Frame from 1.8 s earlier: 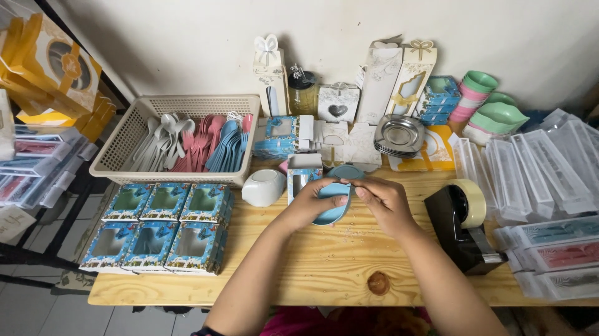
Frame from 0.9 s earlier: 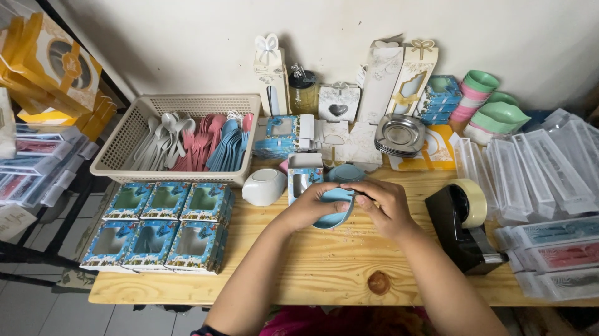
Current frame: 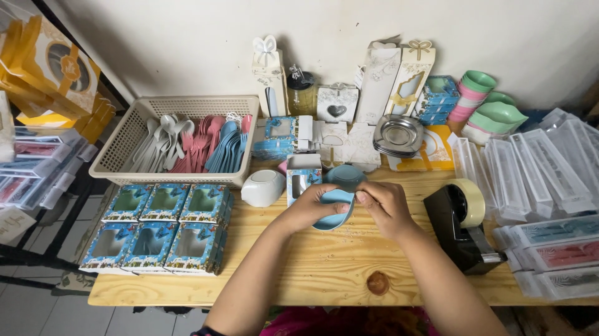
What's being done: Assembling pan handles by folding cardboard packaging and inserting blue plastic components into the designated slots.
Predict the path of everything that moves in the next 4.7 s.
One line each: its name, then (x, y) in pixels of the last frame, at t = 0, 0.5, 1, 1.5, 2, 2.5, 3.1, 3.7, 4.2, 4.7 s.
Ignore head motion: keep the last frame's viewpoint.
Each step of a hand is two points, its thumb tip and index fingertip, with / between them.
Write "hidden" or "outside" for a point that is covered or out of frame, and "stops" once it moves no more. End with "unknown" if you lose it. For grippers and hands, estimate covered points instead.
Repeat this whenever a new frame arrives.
right hand: (361, 187)/(357, 202) (356, 194)/(351, 194) (358, 193)/(355, 205) (358, 191)/(359, 206) (357, 194)/(353, 201) (357, 193)/(353, 203) (356, 199)/(353, 200) (359, 195)/(353, 192) (364, 189)/(354, 199) (356, 195)/(353, 193)

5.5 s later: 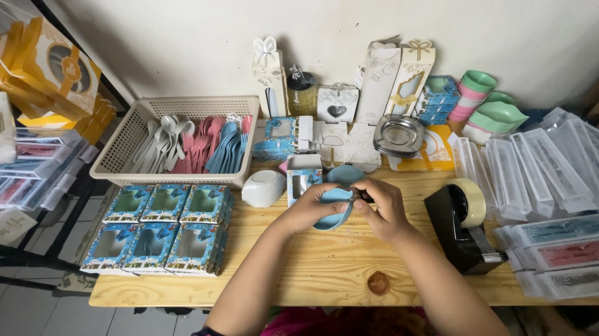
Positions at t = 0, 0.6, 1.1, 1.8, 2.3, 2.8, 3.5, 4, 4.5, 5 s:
left hand: (349, 204)/(350, 199) (347, 206)/(349, 199) (351, 205)/(353, 199) (342, 206)/(344, 199) (349, 204)/(351, 200) (346, 200)/(347, 195) (350, 200)/(350, 192) (342, 192)/(347, 183) (342, 189)/(348, 183) (338, 186)/(345, 181)
right hand: (354, 196)/(352, 193) (363, 189)/(355, 200) (359, 194)/(355, 196) (349, 202)/(354, 192) (350, 194)/(351, 192) (356, 190)/(349, 190) (359, 192)/(353, 190) (351, 205)/(341, 181) (354, 203)/(343, 178) (354, 198)/(342, 179)

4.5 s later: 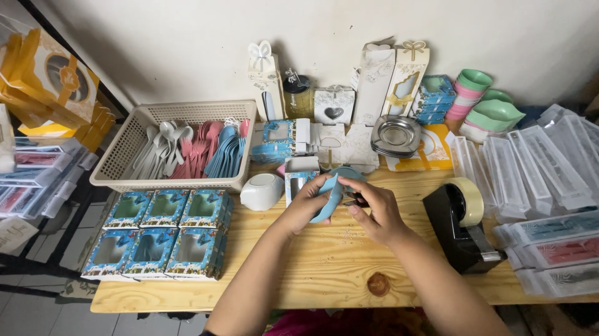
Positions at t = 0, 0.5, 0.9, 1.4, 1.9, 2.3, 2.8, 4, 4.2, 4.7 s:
left hand: (339, 190)/(345, 184) (335, 188)/(342, 183) (335, 194)/(345, 182) (334, 199)/(344, 184) (334, 201)/(343, 183) (332, 197)/(341, 180) (334, 198)/(342, 180) (335, 204)/(333, 179) stops
right hand: (351, 205)/(340, 179) (350, 200)/(338, 180) (347, 192)/(338, 180) stops

